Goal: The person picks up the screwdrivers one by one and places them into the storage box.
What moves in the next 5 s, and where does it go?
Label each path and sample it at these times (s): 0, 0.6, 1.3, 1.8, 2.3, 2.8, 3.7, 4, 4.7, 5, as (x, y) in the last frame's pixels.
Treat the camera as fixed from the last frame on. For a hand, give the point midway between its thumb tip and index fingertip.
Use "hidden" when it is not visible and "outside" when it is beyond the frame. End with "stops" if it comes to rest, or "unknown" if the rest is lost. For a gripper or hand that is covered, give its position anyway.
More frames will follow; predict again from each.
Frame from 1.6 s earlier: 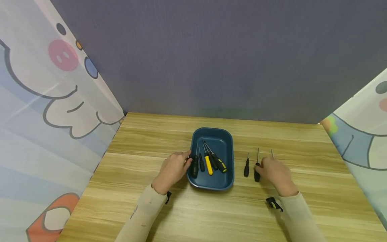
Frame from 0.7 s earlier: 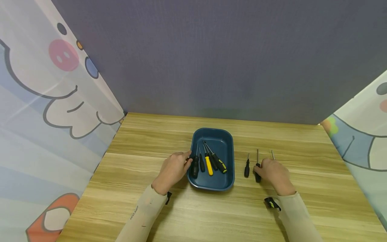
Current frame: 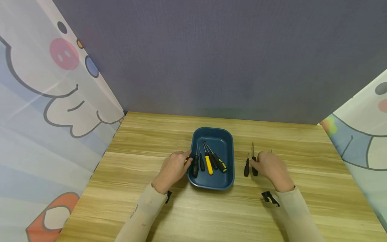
long black screwdriver: (254, 161) (228, 148) (203, 159) (204, 163) stops
yellow-handled screwdriver: (276, 159) (276, 159) (276, 159) (276, 159) (276, 159) (276, 159) (276, 159) (276, 159) (273, 169) (272, 169)
right hand: (258, 169) (232, 158) (205, 163) (205, 162) (210, 158) (228, 159) (275, 163) (282, 171) (278, 175) (278, 175)

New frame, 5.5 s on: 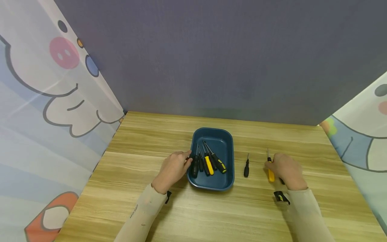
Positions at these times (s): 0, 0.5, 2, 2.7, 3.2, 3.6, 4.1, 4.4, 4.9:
yellow-handled screwdriver: (270, 167) (248, 153) (201, 159) stops
right hand: (273, 173) (252, 159) (205, 159) (221, 157) (245, 161) (252, 168) stops

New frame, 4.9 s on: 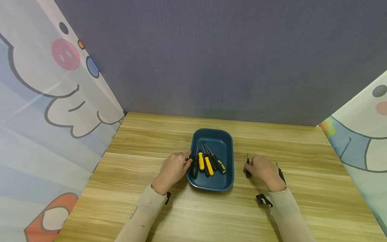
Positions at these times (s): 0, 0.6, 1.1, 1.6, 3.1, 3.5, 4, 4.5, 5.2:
short black screwdriver: (248, 167) (234, 152) (210, 151) (205, 158) stops
slim black screwdriver: (281, 175) (281, 175) (281, 175) (281, 175) (281, 175) (281, 175) (281, 175) (280, 173) (255, 155)
right hand: (252, 172) (236, 158) (211, 157) (207, 161) (273, 165) (287, 177) (286, 181) (285, 180) (259, 161)

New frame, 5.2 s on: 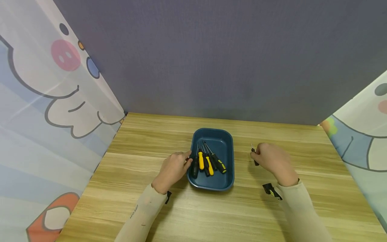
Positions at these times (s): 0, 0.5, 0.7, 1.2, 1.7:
slim black screwdriver: (254, 155) (223, 143) (215, 146) (208, 157) (209, 159)
right hand: (259, 161) (227, 150) (218, 152) (209, 158) (210, 159)

